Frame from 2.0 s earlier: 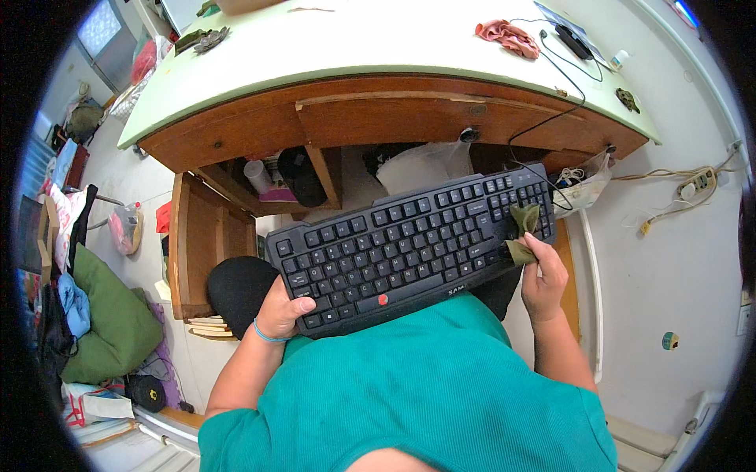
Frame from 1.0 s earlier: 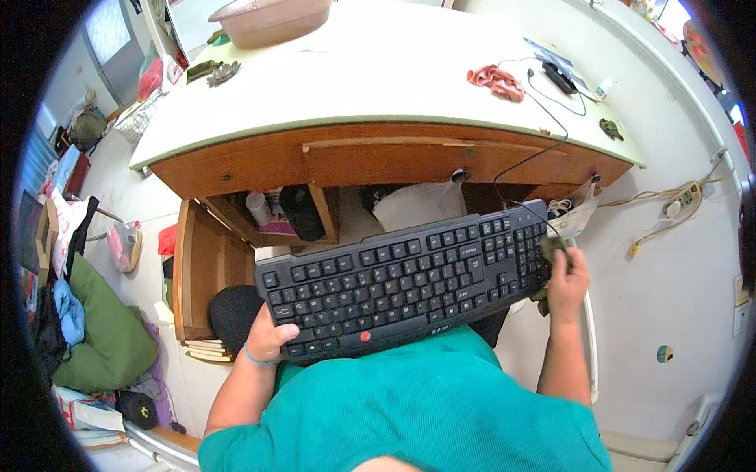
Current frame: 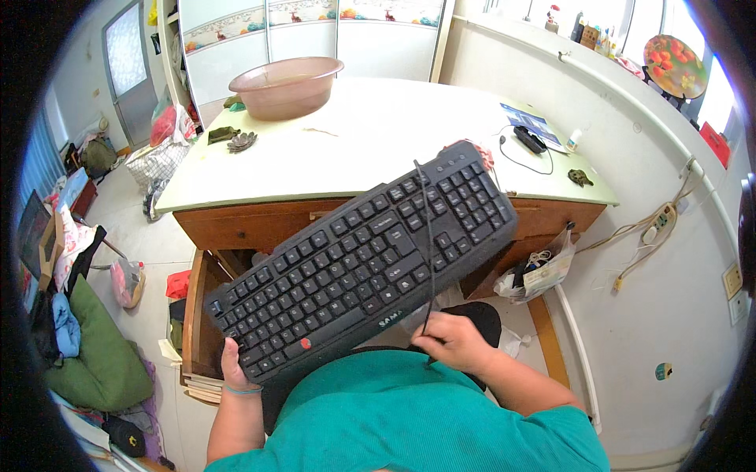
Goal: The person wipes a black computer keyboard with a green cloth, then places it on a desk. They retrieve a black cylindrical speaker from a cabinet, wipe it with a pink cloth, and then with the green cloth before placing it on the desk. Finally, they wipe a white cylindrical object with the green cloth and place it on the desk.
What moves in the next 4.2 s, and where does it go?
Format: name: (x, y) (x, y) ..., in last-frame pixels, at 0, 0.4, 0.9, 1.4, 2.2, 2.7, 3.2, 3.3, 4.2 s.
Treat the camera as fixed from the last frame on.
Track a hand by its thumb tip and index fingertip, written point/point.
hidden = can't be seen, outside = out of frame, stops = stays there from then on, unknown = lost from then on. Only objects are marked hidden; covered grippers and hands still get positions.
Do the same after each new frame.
black computer keyboard: (364, 265) (385, 291) (394, 299) (428, 217) (452, 186) (448, 224) (441, 229) (447, 235) (417, 146)
olive green cloth: hidden hidden hidden hidden (611, 138) (594, 143) (596, 169) (593, 171) (539, 201)
left hand: (228, 337)/(254, 305) (225, 326)/(258, 301) (250, 329)/(277, 296) (319, 228)/(347, 219) (321, 179)/(356, 177) (329, 220)/(360, 217) (325, 247)/(349, 235) (338, 253)/(360, 239) (279, 211)/(315, 182)
right hand: (416, 342)/(419, 337) (497, 224)/(496, 217) (497, 201)/(497, 196) (531, 59)/(545, 63) (601, 72)/(600, 92) (563, 85)/(583, 78) (564, 112)/(591, 120) (558, 115)/(589, 123) (532, 174)/(540, 180)

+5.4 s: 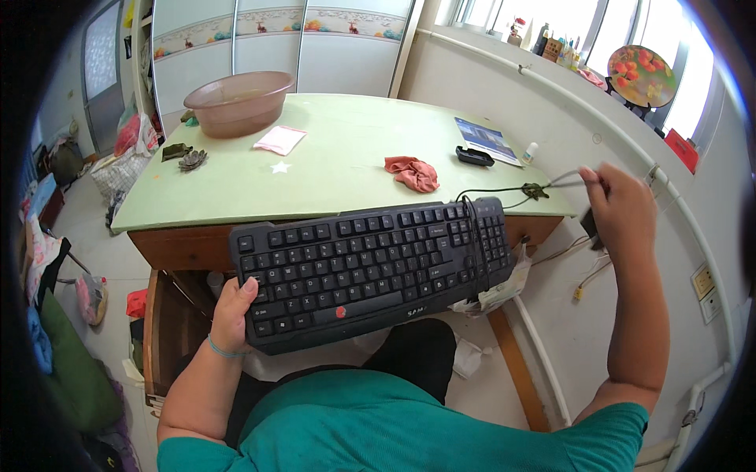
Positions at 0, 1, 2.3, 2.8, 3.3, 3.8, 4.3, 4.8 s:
black computer keyboard: (376, 269) (386, 330) (367, 304) (371, 252) (385, 294) (393, 284) (424, 160) (432, 144)
olive green cloth: (592, 228) hidden (559, 314) (475, 377) (505, 352) (531, 328) (491, 279) (451, 208)
left hand: (252, 276)/(278, 268) (199, 298)/(240, 271) (263, 352)/(272, 326) (207, 292)/(242, 271) (216, 295)/(242, 272) (245, 265)/(273, 263) (263, 155)/(292, 145) (412, 186)/(411, 167)
right hand: (585, 172)/(599, 188) (527, 259)/(533, 268) (542, 240)/(549, 264) (454, 340)/(457, 344) (523, 254)/(513, 253) (534, 259)/(515, 258) (522, 218)/(504, 208) (487, 171)/(479, 170)

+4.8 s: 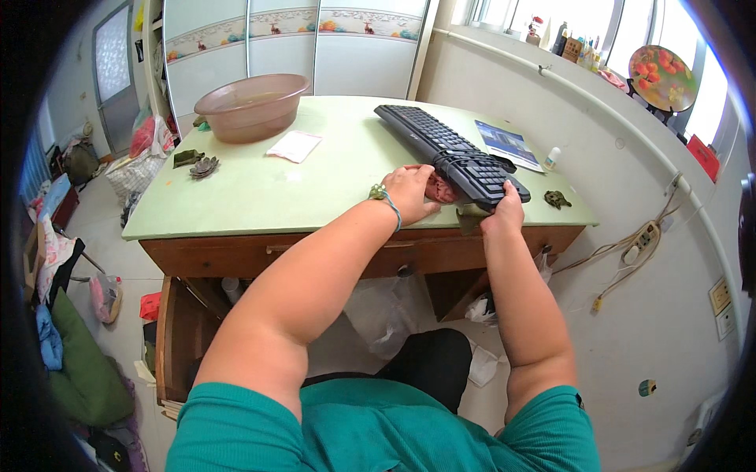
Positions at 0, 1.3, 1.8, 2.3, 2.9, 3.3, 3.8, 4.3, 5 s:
black computer keyboard: (451, 150) (436, 135) stops
olive green cloth: (470, 217) hidden (440, 183) (351, 195) (334, 199) (333, 200) (335, 200) (337, 203) (327, 203)
pink cloth: (439, 189) (312, 358) (415, 134) (403, 168) stops
left hand: (430, 194)/(430, 174) (306, 334)/(308, 330) (122, 441)/(141, 462) unknown
right hand: (508, 178)/(500, 177) (410, 252)/(410, 230) (452, 107)/(446, 97) (366, 186)/(372, 164) (360, 189)/(369, 189) (355, 187)/(364, 188) stops

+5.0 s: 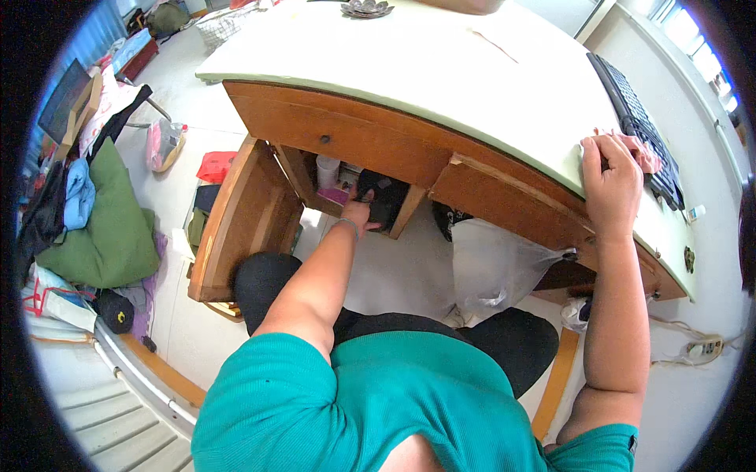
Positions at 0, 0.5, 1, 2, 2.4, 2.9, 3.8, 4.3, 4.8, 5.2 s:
olive green cloth: (604, 163) (482, 202) (421, 222) (406, 330) (393, 400) (482, 307) (588, 154) stops
pink cloth: (638, 152) (638, 152) (638, 152) (638, 152) (638, 152) (638, 152) (366, 379) (366, 361) (362, 351) (374, 305)
black cylindrical speaker: (382, 198) (357, 204) (359, 211) (321, 407) outside outside outside (296, 467) (321, 452) (334, 463)
left hand: (373, 203)/(358, 186) (330, 199)/(333, 195) (342, 210)/(341, 201) (345, 353)/(303, 289) (329, 396)/(281, 302) (298, 379)/(331, 277) (300, 372)/(366, 300) (323, 363)/(377, 305) (327, 363)/(379, 317) (310, 364)/(371, 305)
right hand: (589, 141)/(594, 150) (534, 220)/(535, 225) (364, 204)/(388, 199) (368, 353)/(378, 299) (375, 393)/(376, 323) (505, 290)/(500, 248) (398, 403)/(379, 378) (377, 396)/(345, 360) (378, 403)/(351, 361) (385, 370)/(371, 315)

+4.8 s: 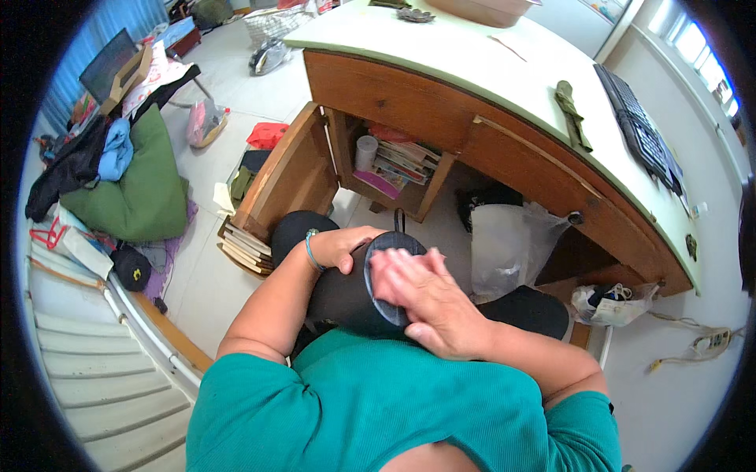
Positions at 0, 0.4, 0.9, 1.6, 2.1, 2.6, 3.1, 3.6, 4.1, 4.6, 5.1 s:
pink cloth: (392, 274) (406, 234) (383, 234) (414, 234) (387, 230) (365, 223) (369, 229) (372, 246) (369, 236) (375, 239) (366, 239)
black cylindrical speaker: (364, 287) (370, 281) (370, 293) (375, 282) (371, 282) (377, 290) (366, 284) (353, 285) (348, 279) (354, 281) (344, 282)
flat pink and white packet: (512, 45) (512, 45) (512, 45) (512, 45) (512, 45) (512, 45) (512, 45) (511, 51) (710, 162) (701, 282) (696, 277)
left hand: (360, 279)/(406, 258) (345, 274)/(400, 246) (352, 290)/(390, 245) (349, 289)/(398, 243) (326, 264)/(398, 208) (362, 270)/(397, 221) (355, 267)/(390, 241) (330, 233)/(350, 221) (370, 222)/(381, 222) (367, 231)/(377, 226) (341, 229)/(353, 218)
right hand: (403, 323)/(385, 266) (412, 287)/(405, 232) (401, 278)/(392, 221) (416, 281)/(408, 230) (400, 272)/(388, 230) (381, 230)/(360, 207) (363, 286)/(357, 196) (503, 51)/(515, 58) (709, 196)/(713, 192) (699, 290)/(697, 287) (691, 293)/(695, 292)

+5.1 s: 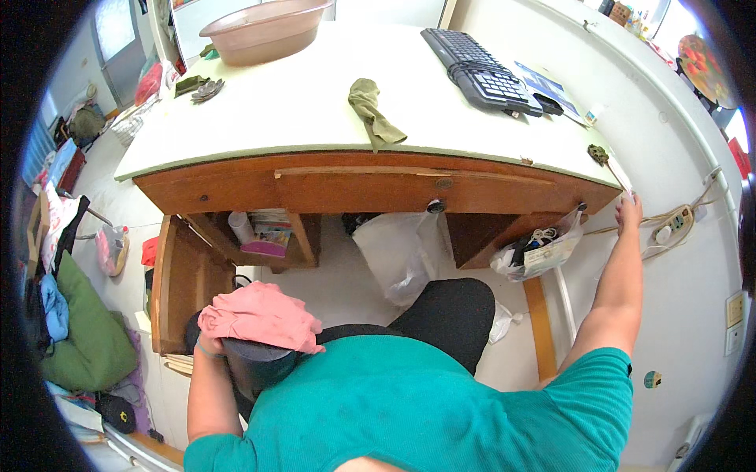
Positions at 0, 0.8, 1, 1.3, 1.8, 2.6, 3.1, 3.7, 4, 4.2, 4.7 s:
flat pink and white packet: (620, 176) (581, 213) (580, 214) (579, 214) (588, 241) (590, 199) (584, 195) (593, 193) stops
small wooden drawer: (579, 197) (579, 197) (572, 196) (575, 201) (580, 215) (574, 215) (574, 215) (574, 208) (569, 206) (579, 204) (575, 208)
left hand: (231, 321)/(239, 304) (232, 323)/(238, 301) (231, 325)/(236, 301) (232, 332)/(232, 310) (223, 335)/(224, 313) (217, 321)/(225, 302) (224, 318)/(233, 300) (226, 314)/(235, 298) stops
right hand: (622, 194)/(626, 190) (592, 206)/(587, 213) (585, 197)/(575, 205) (585, 200)/(575, 207) (593, 224)/(584, 227) (608, 192)/(609, 202) (590, 197)/(591, 194) (575, 195)/(593, 201) (573, 190)/(598, 193) (581, 189)/(597, 192) (585, 209)/(585, 210)

